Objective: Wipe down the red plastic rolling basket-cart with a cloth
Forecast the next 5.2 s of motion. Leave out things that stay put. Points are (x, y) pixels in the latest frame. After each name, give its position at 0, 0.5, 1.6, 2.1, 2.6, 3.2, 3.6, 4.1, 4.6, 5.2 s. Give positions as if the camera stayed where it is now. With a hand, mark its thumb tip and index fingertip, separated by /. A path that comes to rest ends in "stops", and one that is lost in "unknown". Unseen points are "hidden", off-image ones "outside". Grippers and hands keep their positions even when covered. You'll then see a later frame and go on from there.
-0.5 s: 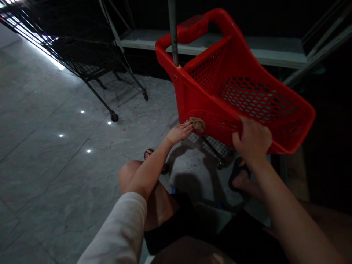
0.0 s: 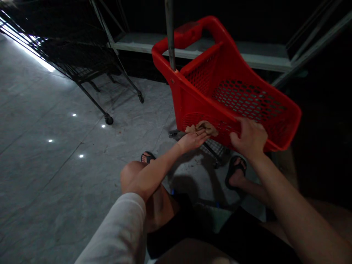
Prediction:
red plastic basket-cart: (223, 99) (214, 87) (192, 87) (184, 86) (188, 86) (191, 89) (198, 87) (191, 84) (192, 83) (196, 84)
tan cloth: (203, 129) (229, 116) (234, 105) (221, 108) (197, 124) (225, 123) (223, 123) (182, 138) (192, 128) (204, 115)
left hand: (202, 139)/(209, 137) (220, 116)/(232, 110) (207, 100)/(196, 105) (201, 94)/(192, 100) (206, 96)/(194, 102) (207, 102)/(199, 109) (201, 101)/(201, 99) (187, 97)/(187, 94) stops
right hand: (233, 130)/(234, 119) (232, 123)/(230, 105) (234, 112)/(238, 105) (223, 111)/(227, 107) (193, 126)/(196, 122) (234, 122)/(238, 118) (216, 122)/(223, 119) (189, 130)/(189, 125) unknown

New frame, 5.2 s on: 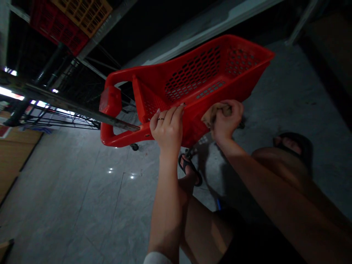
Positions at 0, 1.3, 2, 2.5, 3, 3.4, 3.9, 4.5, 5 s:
red plastic basket-cart: (184, 92) (198, 100) (205, 101) (214, 100) (230, 103) (219, 105) (211, 109) (206, 117) (202, 105)
tan cloth: (215, 114) (257, 107) (264, 106) (281, 99) (287, 102) (333, 88) outside (188, 135) (167, 137)
left hand: (180, 112)/(183, 105) (178, 120)/(175, 121) (277, 89)/(272, 82) (277, 104)/(276, 98) (280, 121)/(273, 118) (300, 117)/(285, 114) (228, 127)/(229, 117) (190, 147)/(173, 126) (173, 147)/(167, 136)
right hand: (221, 112)/(222, 103) (267, 101)/(265, 91) (271, 101)/(270, 90) (286, 87)/(282, 81) (288, 96)/(285, 87) (319, 94)/(323, 70) (298, 116)/(280, 107) (180, 130)/(167, 112) (190, 123)/(192, 124)

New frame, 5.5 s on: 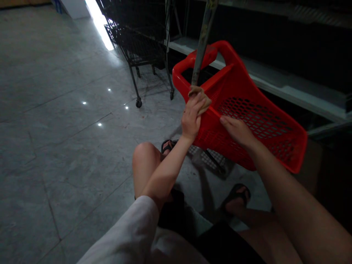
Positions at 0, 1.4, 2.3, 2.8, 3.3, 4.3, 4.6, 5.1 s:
red plastic basket-cart: hidden (235, 115) (236, 113) (236, 113) (237, 115) (287, 153) (281, 155) (280, 155)
tan cloth: (200, 99) (186, 132) (180, 139) (185, 133) (195, 133) (236, 133) (214, 103) (250, 102)
left hand: (197, 112)/(205, 101) (183, 134)/(189, 126) (183, 139)/(182, 129) (189, 136)/(188, 128) unknown

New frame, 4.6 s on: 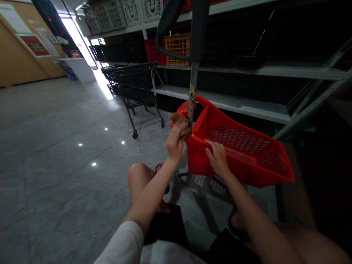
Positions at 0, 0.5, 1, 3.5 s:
red plastic basket-cart: (231, 148) (232, 149) (223, 147) (198, 135)
tan cloth: (180, 123) (202, 120) (201, 138) hidden
left hand: (181, 139)/(185, 126) (208, 127)/(209, 126) (198, 136)/(206, 139) (192, 146)/(186, 150)
right hand: (206, 149)/(203, 142) (207, 155)/(204, 144) (245, 174)/(241, 168) unknown

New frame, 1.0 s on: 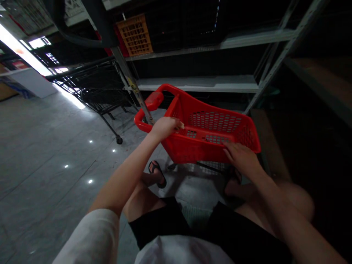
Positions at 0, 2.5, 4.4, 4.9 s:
red plastic basket-cart: (201, 131) (173, 126) (178, 125) (182, 129)
tan cloth: (177, 128) hidden hidden (165, 149)
left hand: (174, 126)/(182, 127) (169, 138)/(166, 143) (159, 133)/(157, 145) (163, 134)/(157, 144)

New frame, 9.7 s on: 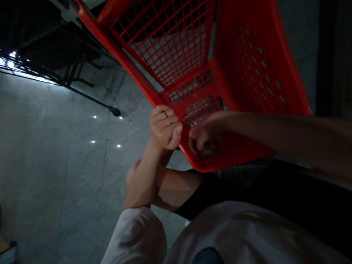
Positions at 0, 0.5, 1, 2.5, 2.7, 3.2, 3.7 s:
red plastic basket-cart: (209, 77) (200, 84) (193, 84) (188, 72) (189, 71) (184, 69) (185, 69)
tan cloth: (202, 147) (205, 148) (221, 135) (211, 129) (215, 140) (237, 116) (267, 132)
left hand: (180, 126)/(177, 135) (181, 123)/(179, 131) (199, 125)/(187, 130) (200, 118)/(187, 126) (198, 117)/(186, 125) (197, 117)/(187, 124) (192, 115)/(184, 124)
right hand: (203, 148)/(202, 154) (215, 152)/(211, 157) (225, 142)/(222, 144) (215, 132)/(210, 137) (218, 145)/(213, 148) (250, 114)/(241, 122) (260, 132)/(254, 139)

